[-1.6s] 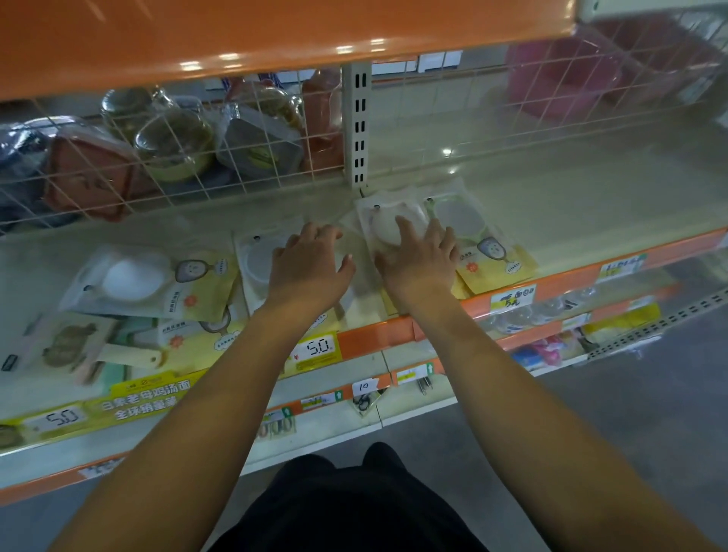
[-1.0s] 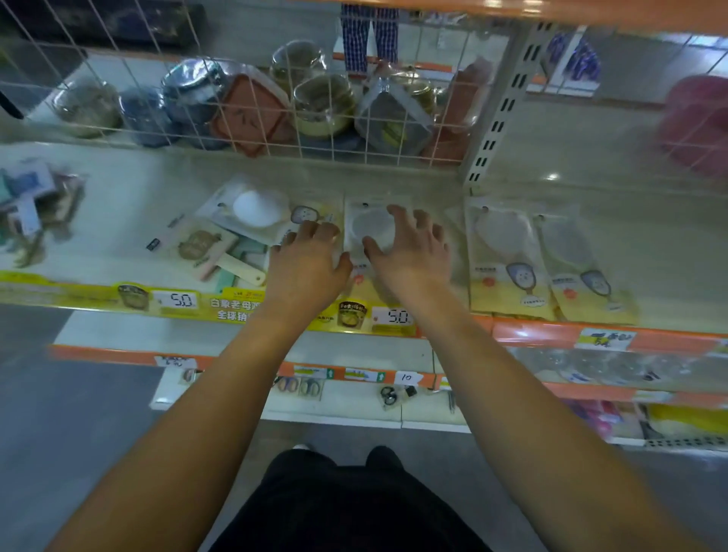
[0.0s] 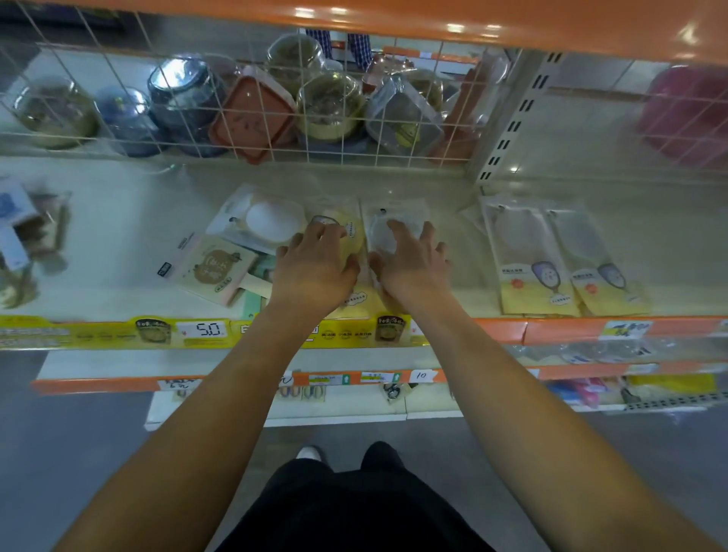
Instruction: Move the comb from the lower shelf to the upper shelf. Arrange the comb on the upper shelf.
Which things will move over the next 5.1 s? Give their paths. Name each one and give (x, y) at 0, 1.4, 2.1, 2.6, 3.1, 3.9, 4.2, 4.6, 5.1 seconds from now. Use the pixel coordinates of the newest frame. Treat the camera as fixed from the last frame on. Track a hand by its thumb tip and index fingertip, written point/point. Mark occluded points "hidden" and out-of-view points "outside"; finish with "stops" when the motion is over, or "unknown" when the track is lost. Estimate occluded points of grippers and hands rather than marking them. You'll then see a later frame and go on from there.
round mirror in clear and yellow packet: (398, 248) (404, 247) (386, 224) (344, 230) (432, 247) (586, 260) (584, 255) (576, 244) (583, 254)
left hand: (352, 257)/(340, 232) (362, 248)/(352, 229) (340, 229)/(330, 210) (299, 232)/(289, 212) (390, 242)/(384, 218) (574, 265)/(564, 241) (574, 255)/(563, 235) (558, 245)/(547, 226) (542, 235)/(530, 211)
right hand: (372, 251)/(389, 227) (392, 259)/(394, 243) (375, 232)/(376, 219) (329, 231)/(340, 210) (417, 248)/(432, 235) (606, 260)/(607, 253) (602, 250)/(612, 240) (582, 235)/(600, 225) (557, 231)/(585, 213)

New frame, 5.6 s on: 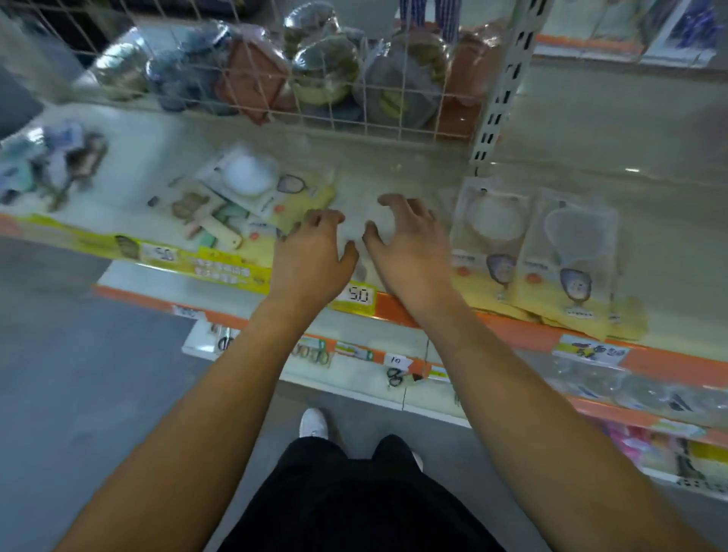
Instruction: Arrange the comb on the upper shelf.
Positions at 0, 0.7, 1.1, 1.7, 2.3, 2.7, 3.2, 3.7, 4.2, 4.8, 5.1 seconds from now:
round mirror in clear and yellow packet: (264, 184) (264, 184) (264, 184) (267, 182) (262, 184) (262, 186) (272, 194) (334, 203) (458, 231) (492, 224) (493, 231)
left hand: (351, 242)/(339, 218) (211, 196)/(208, 176) (186, 190)/(183, 170) (185, 186)/(180, 168) (192, 181)/(188, 165) (186, 179)/(184, 164) (200, 188)/(201, 168) (273, 194)/(277, 172) (418, 218)/(415, 197) (444, 220)/(434, 196) (442, 220)/(433, 199)
right hand: (371, 222)/(382, 198) (239, 179)/(257, 158) (223, 189)/(240, 165) (225, 201)/(238, 175) (226, 205)/(242, 181) (231, 197)/(242, 184) (237, 186)/(255, 176) (300, 197)/(318, 194) (438, 230)/(453, 222) (480, 220)/(492, 208) (465, 239)/(482, 221)

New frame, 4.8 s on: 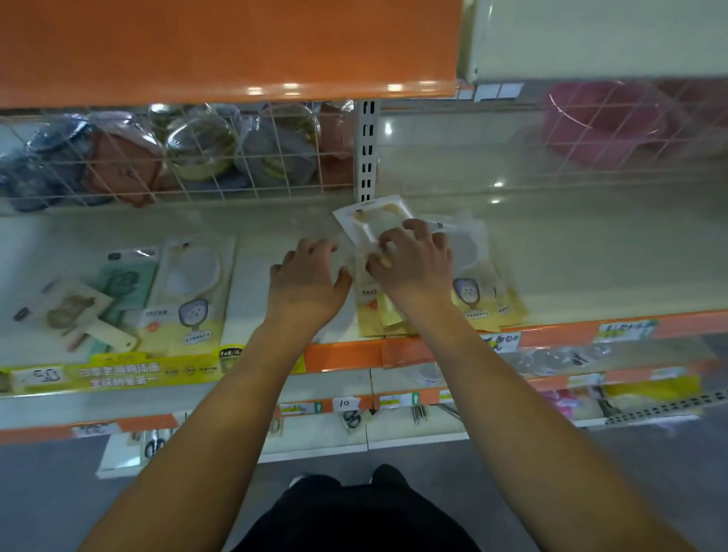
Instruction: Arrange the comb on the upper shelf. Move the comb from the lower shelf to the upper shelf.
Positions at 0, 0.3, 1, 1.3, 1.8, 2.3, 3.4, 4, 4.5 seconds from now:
cream square paddle comb with cartoon print: (71, 312) (71, 312) (71, 312) (71, 312) (71, 312) (71, 313) outside outside outside
left hand: (345, 264)/(332, 245) (343, 264)/(331, 247) (323, 271)/(306, 252) (239, 294)/(220, 275) (35, 349)/(18, 333) outside outside outside outside
right hand: (376, 257)/(384, 243) (370, 274)/(381, 255) (338, 263)/(351, 232) (262, 270)/(270, 239) (65, 328)/(82, 290) (13, 348)/(31, 318) outside outside outside

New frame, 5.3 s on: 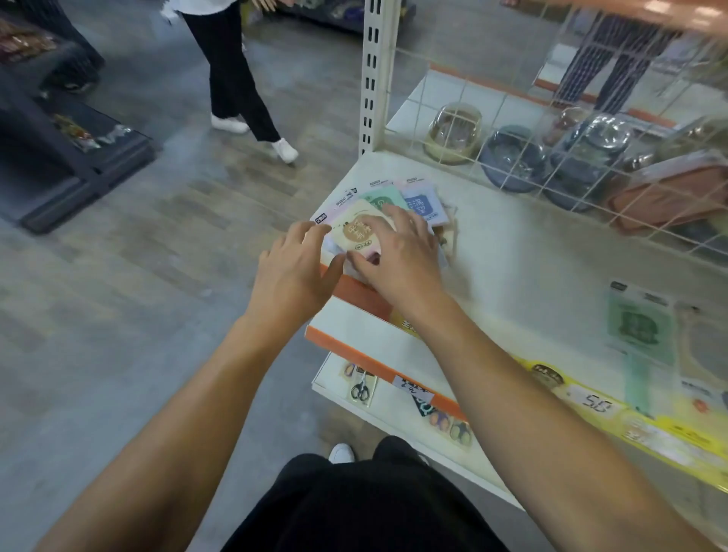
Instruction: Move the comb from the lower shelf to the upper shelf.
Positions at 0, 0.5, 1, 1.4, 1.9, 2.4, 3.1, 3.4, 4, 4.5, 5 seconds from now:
cream square paddle comb with cartoon print: (359, 231) (333, 227) stops
mint green square paddle comb with cartoon print: (639, 327) (639, 327) (639, 327) (631, 323) (611, 316) (552, 269) (437, 199) (427, 210) (429, 209) (425, 204) (425, 204)
left hand: (339, 255)/(325, 231) (564, 328)/(556, 289) (669, 361)/(662, 325) (619, 336)/(601, 306) (596, 325)/(579, 296) (523, 288)/(507, 262) (396, 219)/(387, 199) (384, 220)/(374, 199) (406, 225)/(394, 204) (463, 235)/(458, 210) (657, 333)/(655, 301)
right hand: (351, 251)/(365, 221) (585, 324)/(594, 302) (715, 376)/(727, 357) (636, 326)/(647, 323) (601, 342)/(611, 317) (540, 288)/(556, 265) (415, 206)/(440, 192) (399, 221)/(426, 201) (417, 228)/(434, 200) (481, 232)/(505, 206) (668, 326)/(703, 305)

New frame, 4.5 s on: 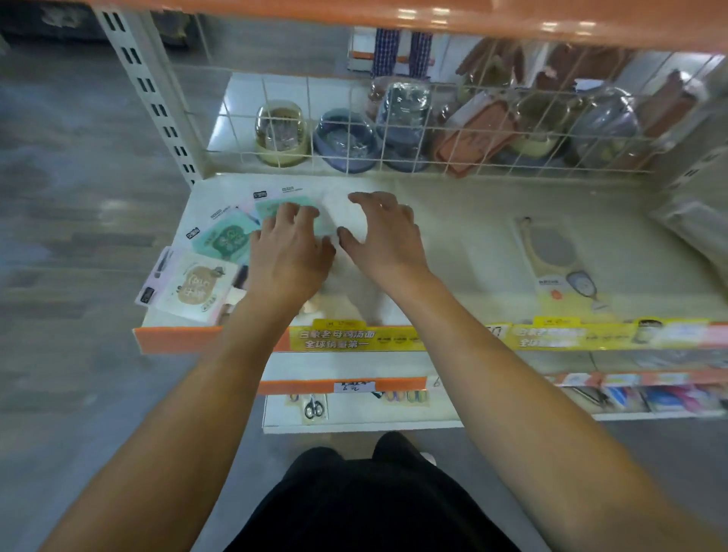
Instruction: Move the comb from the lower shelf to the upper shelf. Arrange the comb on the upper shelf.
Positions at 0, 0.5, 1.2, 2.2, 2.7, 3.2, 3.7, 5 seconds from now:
yellow-rimmed mirror in clear and yellow packet: (561, 267) (561, 267) (552, 261) (591, 245) (720, 257) outside stops
left hand: (326, 236)/(312, 213) (509, 256)/(499, 229) (534, 270)/(518, 247) (570, 242)/(559, 222) (708, 260)/(693, 240) outside outside (352, 348)/(321, 328)
right hand: (342, 227)/(353, 193) (515, 245)/(530, 217) (534, 271)/(543, 250) (589, 251)/(590, 235) (727, 265)/outside outside outside (366, 321)/(357, 283)

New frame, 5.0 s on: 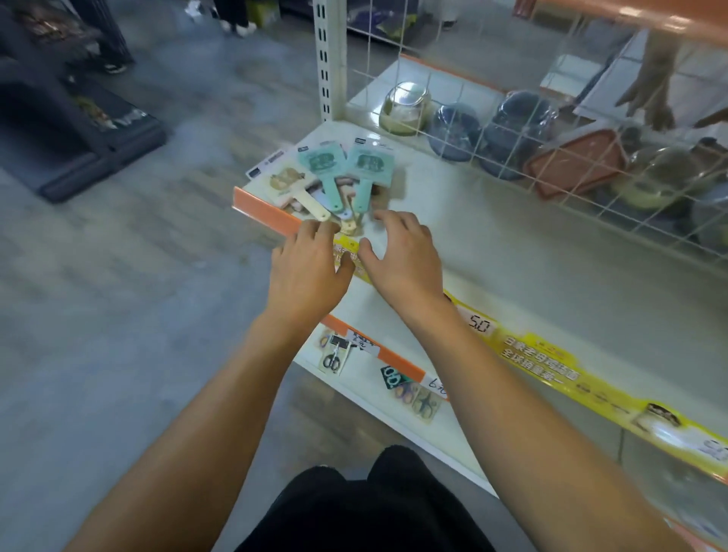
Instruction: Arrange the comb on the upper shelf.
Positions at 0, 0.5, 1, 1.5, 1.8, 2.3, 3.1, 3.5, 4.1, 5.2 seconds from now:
mint green square paddle comb with cartoon print: (372, 164) (372, 164) (372, 164) (372, 164) (366, 164) (472, 192) (522, 251) (523, 253) (521, 258) (515, 259)
left hand: (345, 251)/(334, 229) (334, 219)/(321, 202) (328, 187)/(320, 171) (311, 172)/(306, 157) (316, 171)/(313, 156) (414, 193)/(417, 174) (488, 249)/(488, 229) (510, 257)/(512, 240) (500, 265)/(505, 264) (324, 188)/(320, 178)
right hand: (365, 237)/(377, 212) (357, 204)/(368, 183) (350, 175)/(368, 160) (339, 166)/(361, 152) (338, 168)/(361, 155) (441, 196)/(465, 190) (491, 257)/(518, 249) (536, 263)/(536, 252) (536, 276)/(527, 274) (354, 175)/(360, 160)

